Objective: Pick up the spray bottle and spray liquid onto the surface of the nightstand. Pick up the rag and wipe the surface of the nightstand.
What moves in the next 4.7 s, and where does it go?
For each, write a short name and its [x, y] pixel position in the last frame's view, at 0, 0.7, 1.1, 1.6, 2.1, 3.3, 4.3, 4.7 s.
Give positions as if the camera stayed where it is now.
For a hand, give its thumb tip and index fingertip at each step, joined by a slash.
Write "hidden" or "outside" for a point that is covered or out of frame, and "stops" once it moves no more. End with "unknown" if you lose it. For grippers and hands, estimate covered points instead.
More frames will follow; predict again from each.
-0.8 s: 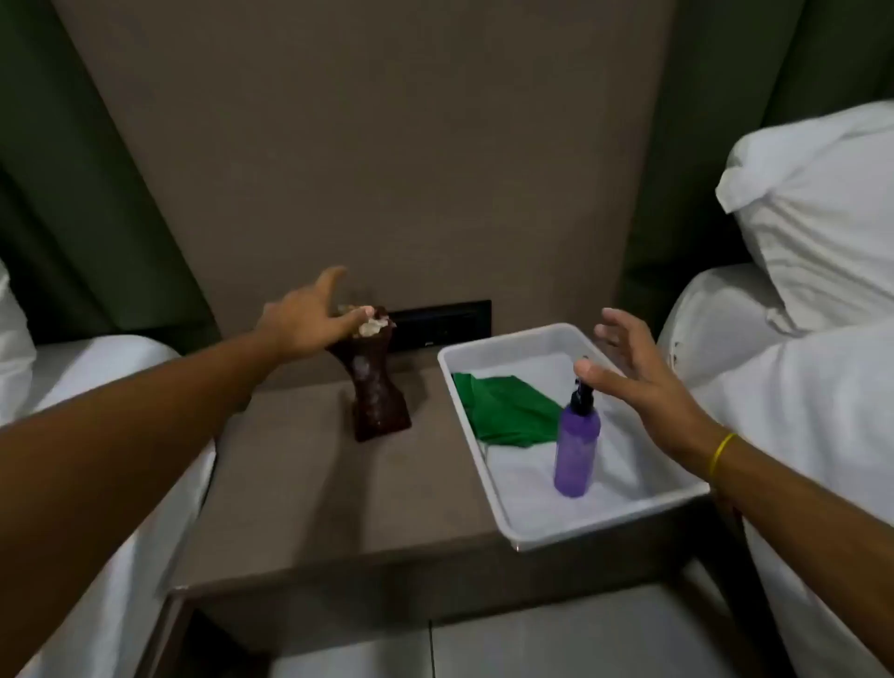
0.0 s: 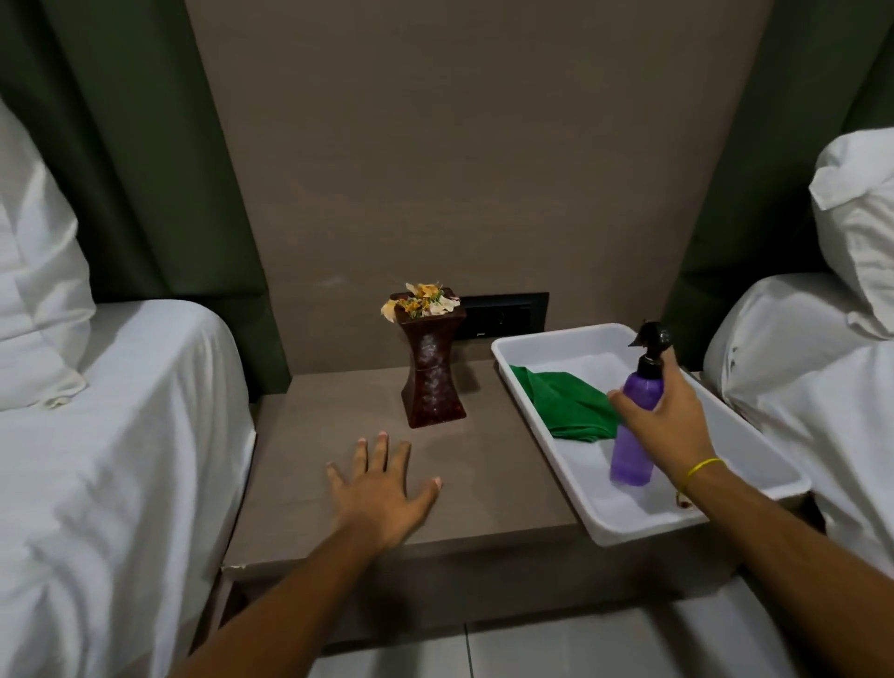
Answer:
purple spray bottle: [638, 417] [472, 454] [475, 461] [484, 451] [504, 468] [575, 418] [646, 405] [646, 405]
left hand: [436, 476]/[402, 435] [432, 475]/[405, 440] [432, 476]/[405, 440] [431, 474]/[405, 440] [428, 468]/[405, 437] [431, 470]/[408, 440] [408, 359]/[385, 344] [463, 290]/[440, 274]
right hand: [609, 393]/[641, 347] [439, 425]/[450, 390] [442, 431]/[451, 397] [455, 417]/[467, 390] [470, 438]/[481, 415] [554, 383]/[575, 355] [672, 350]/[734, 330] [534, 389]/[552, 375]

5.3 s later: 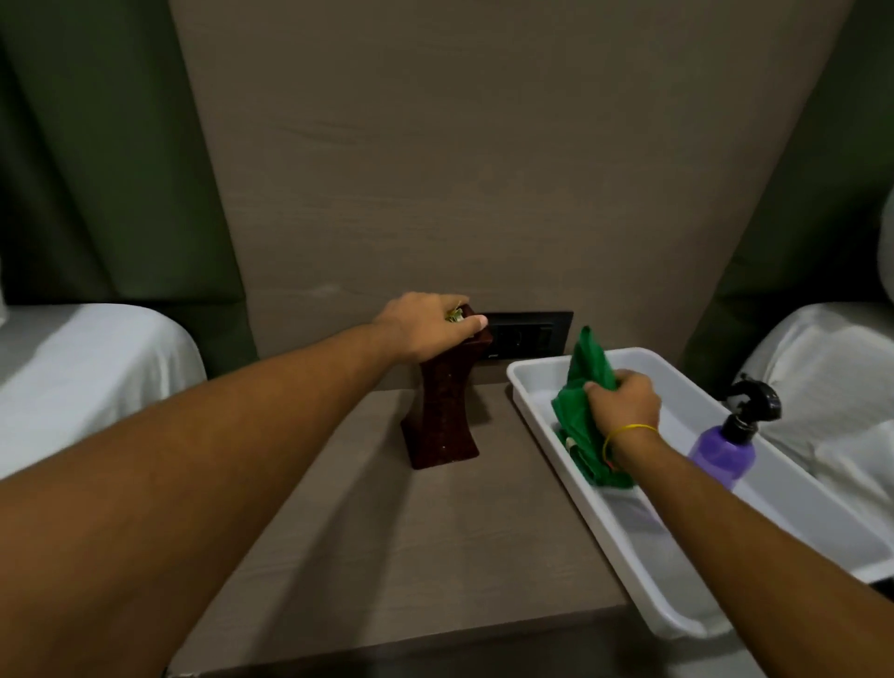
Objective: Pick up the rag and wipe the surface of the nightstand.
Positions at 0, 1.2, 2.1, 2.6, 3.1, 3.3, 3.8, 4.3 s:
green rag: [587, 412] [443, 430] [481, 387] [454, 452] [465, 496] [492, 459] [666, 414] [584, 455]
left hand: [483, 318]/[460, 297] [484, 315]/[465, 296] [483, 320]/[467, 300] [485, 313]/[466, 295] [476, 309]/[455, 290] [481, 310]/[459, 297] [436, 480]/[397, 435] [436, 508]/[390, 455]
right hand: [590, 388]/[596, 386] [421, 464]/[422, 451] [504, 359]/[503, 357] [429, 442]/[439, 442] [432, 468]/[432, 474] [507, 410]/[468, 407] [592, 358]/[596, 361] [538, 394]/[538, 402]

